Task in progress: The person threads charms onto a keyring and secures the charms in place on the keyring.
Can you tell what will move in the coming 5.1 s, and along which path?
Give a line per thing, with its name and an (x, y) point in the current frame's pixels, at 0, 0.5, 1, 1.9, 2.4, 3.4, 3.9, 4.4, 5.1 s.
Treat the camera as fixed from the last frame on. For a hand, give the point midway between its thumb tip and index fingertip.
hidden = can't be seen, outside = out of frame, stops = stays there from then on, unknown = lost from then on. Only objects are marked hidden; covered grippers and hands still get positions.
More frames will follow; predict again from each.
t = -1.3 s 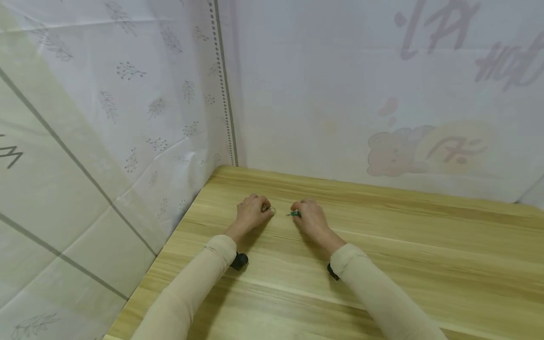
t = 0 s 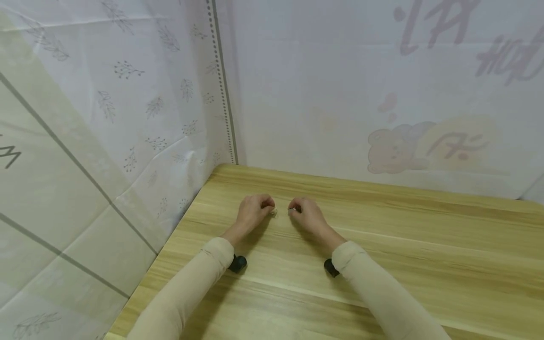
metal keyring with silver key: (273, 211) (280, 211) (280, 212) stops
left hand: (266, 209) (273, 209) stops

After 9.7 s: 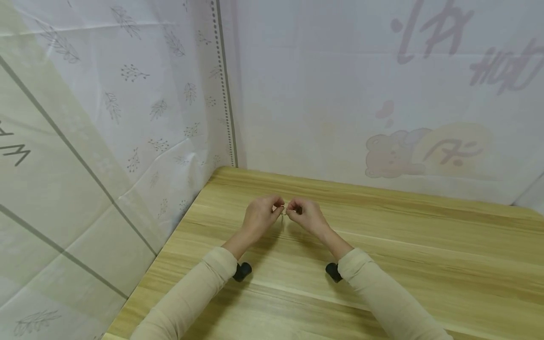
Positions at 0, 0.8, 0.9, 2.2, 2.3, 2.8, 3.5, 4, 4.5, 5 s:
metal keyring with silver key: (283, 216) (284, 217) (284, 217) (287, 217) (287, 217) (286, 218) (286, 217) (285, 215) (284, 212) (279, 206)

